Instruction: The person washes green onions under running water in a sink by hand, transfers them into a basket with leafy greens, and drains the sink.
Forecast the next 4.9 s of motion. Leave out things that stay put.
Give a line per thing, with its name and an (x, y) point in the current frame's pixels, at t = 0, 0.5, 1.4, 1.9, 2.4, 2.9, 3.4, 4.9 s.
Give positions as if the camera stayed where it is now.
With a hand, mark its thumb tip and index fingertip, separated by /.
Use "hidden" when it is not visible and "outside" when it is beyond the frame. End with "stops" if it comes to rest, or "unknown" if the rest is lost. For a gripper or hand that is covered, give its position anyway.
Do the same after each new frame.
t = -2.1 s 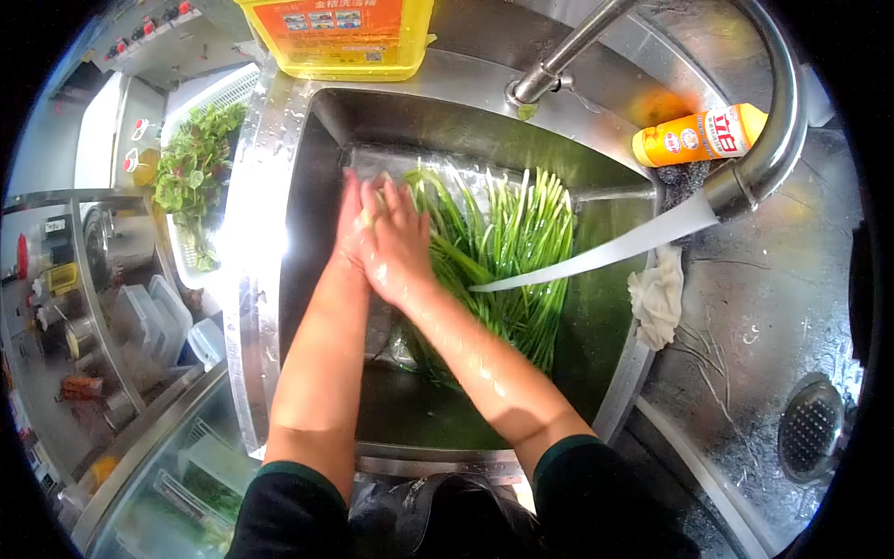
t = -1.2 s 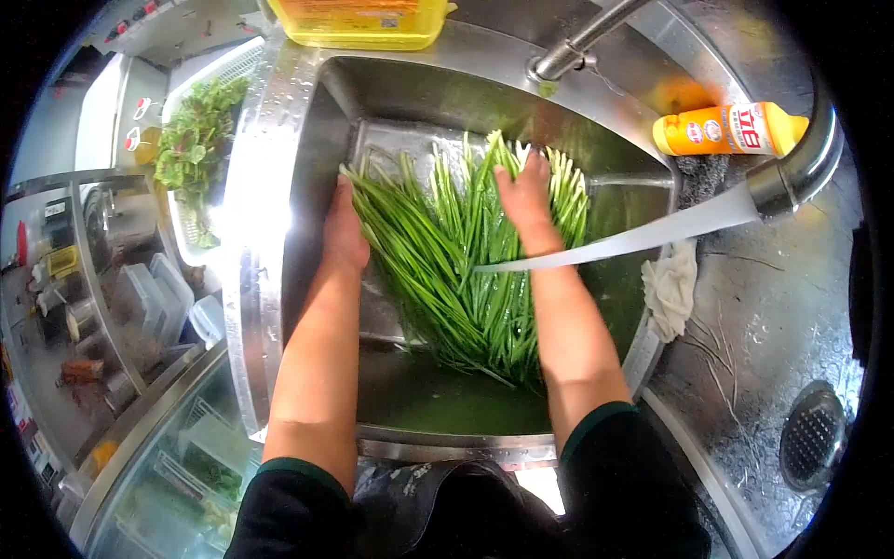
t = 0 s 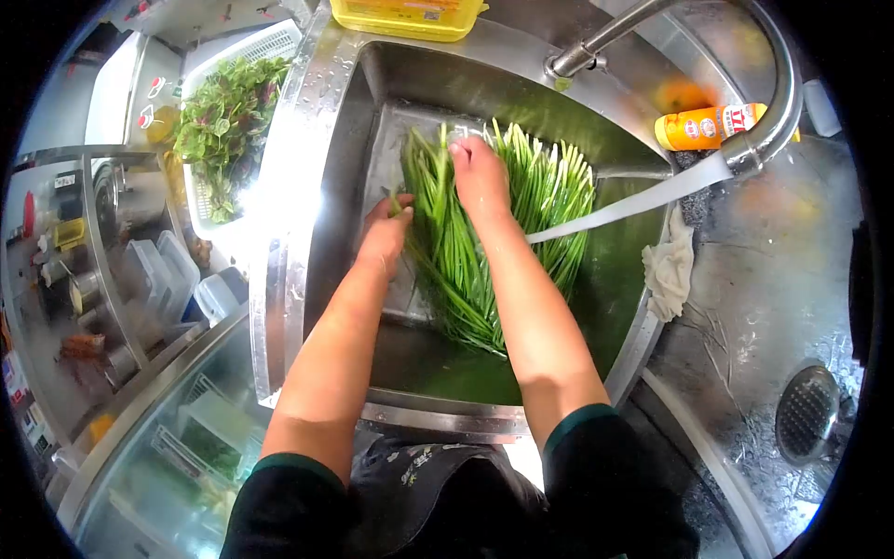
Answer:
bunch of green onions: (447, 245) (445, 248) (456, 261) (442, 252) (441, 240) (430, 241) (431, 241) (533, 266)
left hand: (412, 208)/(411, 199) (413, 208)/(418, 202) (414, 188)/(422, 188) (389, 162)/(400, 160) (381, 177)/(368, 175) (387, 183)/(376, 195) (401, 182)/(382, 190) (546, 264)/(549, 206)
right hand: (454, 149)/(458, 145) (447, 144)/(456, 144) (453, 193)/(463, 191) (425, 180)/(455, 158) (465, 173)/(479, 149) (461, 199)/(488, 177) (439, 215)/(462, 190) (606, 223)/(581, 201)

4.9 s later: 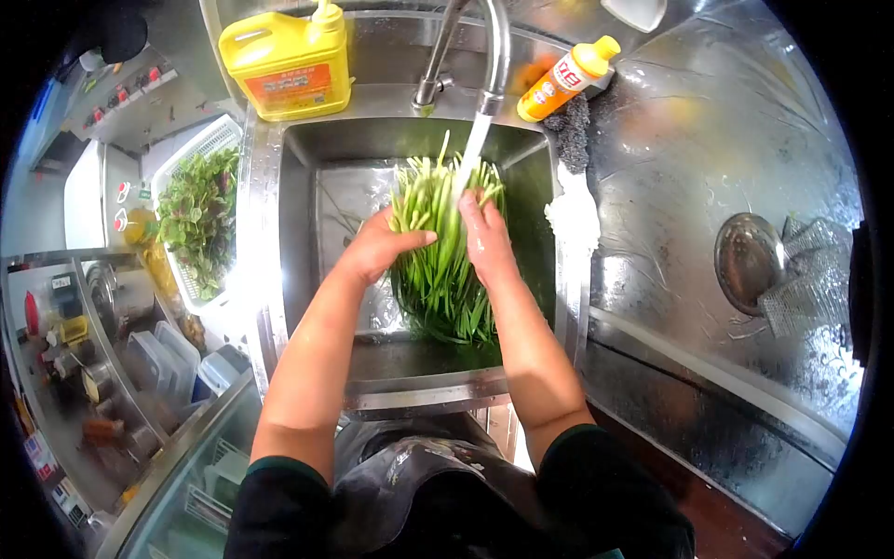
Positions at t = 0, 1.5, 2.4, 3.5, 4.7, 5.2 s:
bunch of green onions: (433, 245) (437, 241) (460, 223) (451, 229) (470, 203) (497, 200)
left hand: (435, 237)/(432, 200) (449, 195)/(446, 180) (471, 131)/(465, 110) (455, 145)/(451, 116) (466, 155)/(455, 120) (494, 166)/(479, 129)
right hand: (471, 194)/(458, 188) (512, 166)/(492, 143) (452, 181)/(492, 124) (433, 210)/(485, 115) (474, 182)/(478, 130) (507, 169)/(505, 134)

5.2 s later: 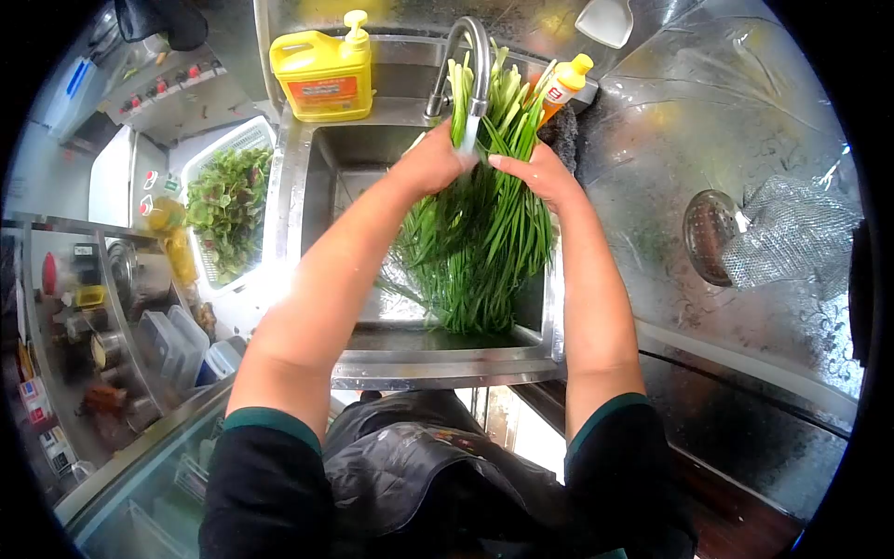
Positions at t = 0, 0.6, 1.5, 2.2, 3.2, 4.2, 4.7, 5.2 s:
bunch of green onions: (486, 189) (441, 190) (432, 215) (467, 199) (444, 206) (453, 183) (457, 186) (450, 205)
left hand: (482, 158)/(472, 132) (439, 148)/(440, 136) (447, 191)/(452, 177) (455, 148)/(481, 152) (453, 152)/(447, 134) (458, 131)/(454, 110) (468, 138)/(464, 118) (462, 118)/(456, 107)
right hand: (494, 163)/(495, 137) (466, 175)/(467, 137) (445, 235)/(472, 181) (454, 230)/(475, 184) (467, 190)/(460, 156) (471, 139)/(479, 121) (471, 130)/(481, 129) (433, 181)/(451, 130)

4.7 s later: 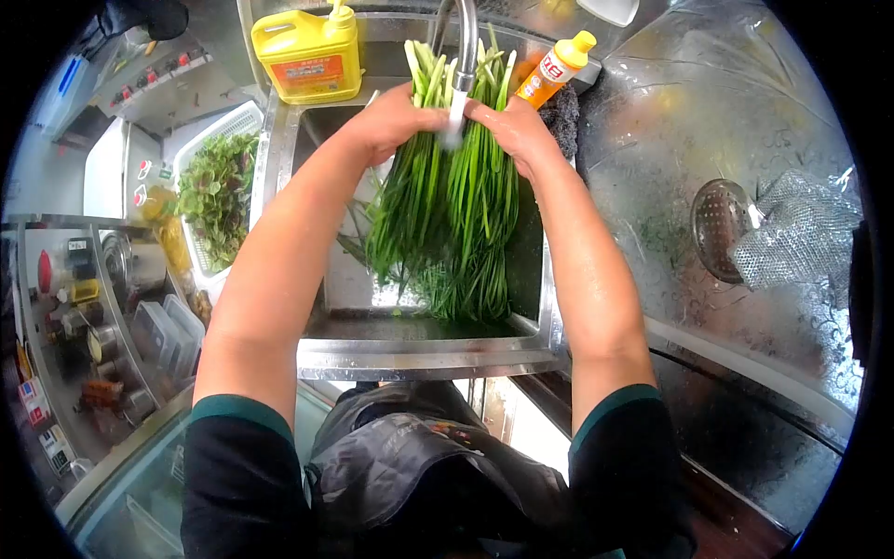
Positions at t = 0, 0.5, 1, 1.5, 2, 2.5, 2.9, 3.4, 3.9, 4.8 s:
bunch of green onions: (447, 168) (439, 188) (429, 200) (445, 179) (471, 193) (457, 183) (371, 177) (212, 180) (141, 188) (103, 99)
left hand: (458, 116)/(455, 96) (451, 95)/(446, 84) (414, 85)/(438, 98) (437, 106)/(440, 106) (481, 131)/(454, 126) (445, 172)/(444, 141) (402, 226)/(377, 171) (292, 221)/(271, 113) (281, 164)/(272, 64) unknown
right hand: (463, 108)/(474, 107) (420, 162)/(441, 108) (440, 151)/(432, 140) (447, 131)/(449, 114) (512, 143)/(492, 131) (477, 132)/(470, 122) (337, 151)/(348, 124) (148, 104)/(202, 25) unknown

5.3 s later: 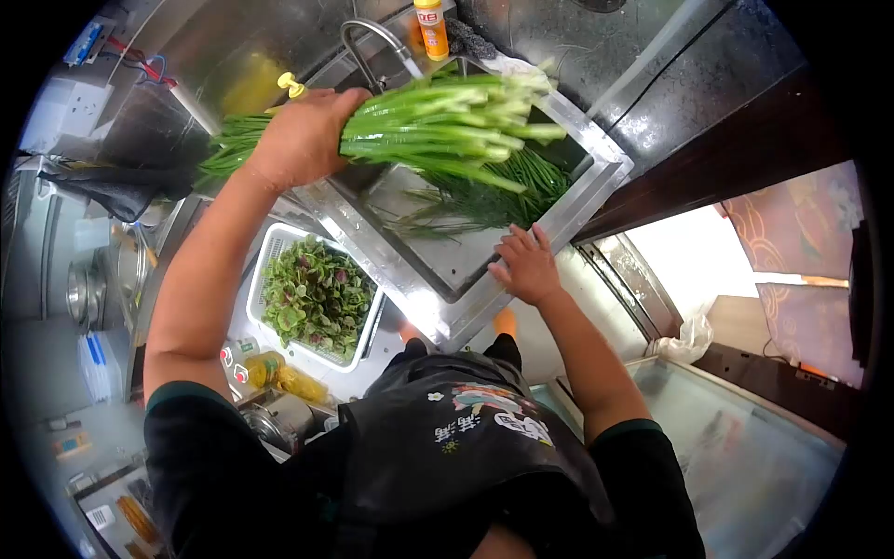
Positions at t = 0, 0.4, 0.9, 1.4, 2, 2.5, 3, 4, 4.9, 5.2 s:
bunch of green onions: (370, 129) (224, 256) (215, 311) (259, 315) (258, 310) (263, 302) stops
bunch of green onions: (503, 189) (503, 189) (503, 189) (503, 189) (503, 189) (503, 189) (471, 169) (468, 194) (466, 183) (450, 182)
left hand: (347, 141)/(367, 100) (212, 270)/(214, 239) (218, 311)/(214, 303) (263, 304)/(258, 298) (261, 299)/(254, 280) (250, 221)/(256, 207) (422, 187)/(425, 212) (424, 198)/(416, 182) (460, 173)/(443, 181) (416, 186)/(416, 194)
right hand: (495, 267)/(501, 248) (491, 262)/(495, 247) (491, 262)/(495, 251) (486, 259)/(499, 252) (486, 258)/(492, 249) (471, 220)/(481, 193) (468, 160)/(481, 146) (488, 164)/(510, 146) (508, 168)/(530, 163) (451, 152)/(455, 134)

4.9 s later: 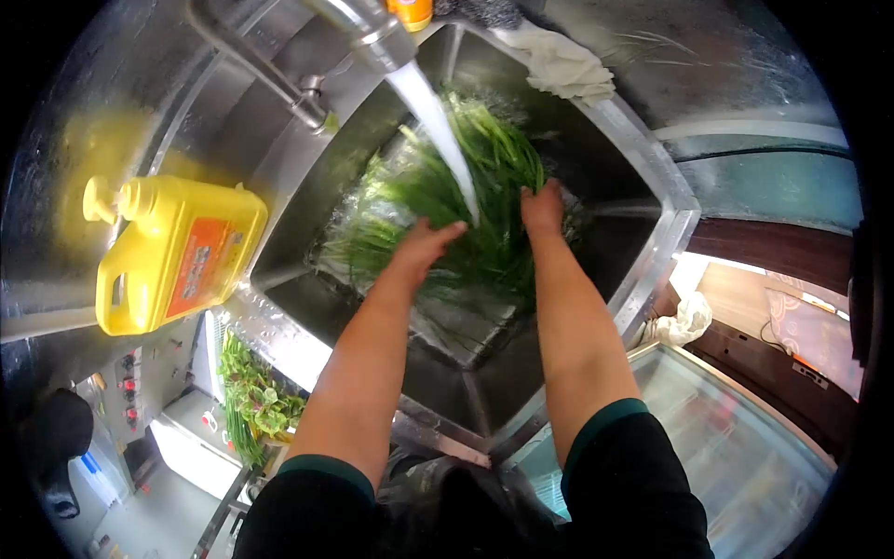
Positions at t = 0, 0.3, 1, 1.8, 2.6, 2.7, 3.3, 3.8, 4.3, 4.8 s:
bunch of green onions: (454, 203) (436, 217) (439, 232) (421, 227) (438, 227) (429, 232) (426, 253) (441, 232) (479, 219) (511, 245)
left hand: (462, 222)/(428, 220) (395, 247)/(393, 250) (393, 201)/(400, 201) (415, 297)/(415, 290) (358, 223)/(361, 233) (377, 216)/(378, 227) (376, 213)/(375, 227) (412, 197)/(419, 191) (441, 151)/(469, 147) (493, 147)/(507, 110)
right hand: (520, 189)/(548, 178) (445, 188)/(447, 155) (443, 164)/(439, 152) (411, 207)/(415, 177) (440, 185)/(446, 172) (418, 205)/(423, 190) (429, 200)/(445, 183) (447, 212)/(452, 192) (452, 264)/(497, 176) (471, 240)/(479, 181)

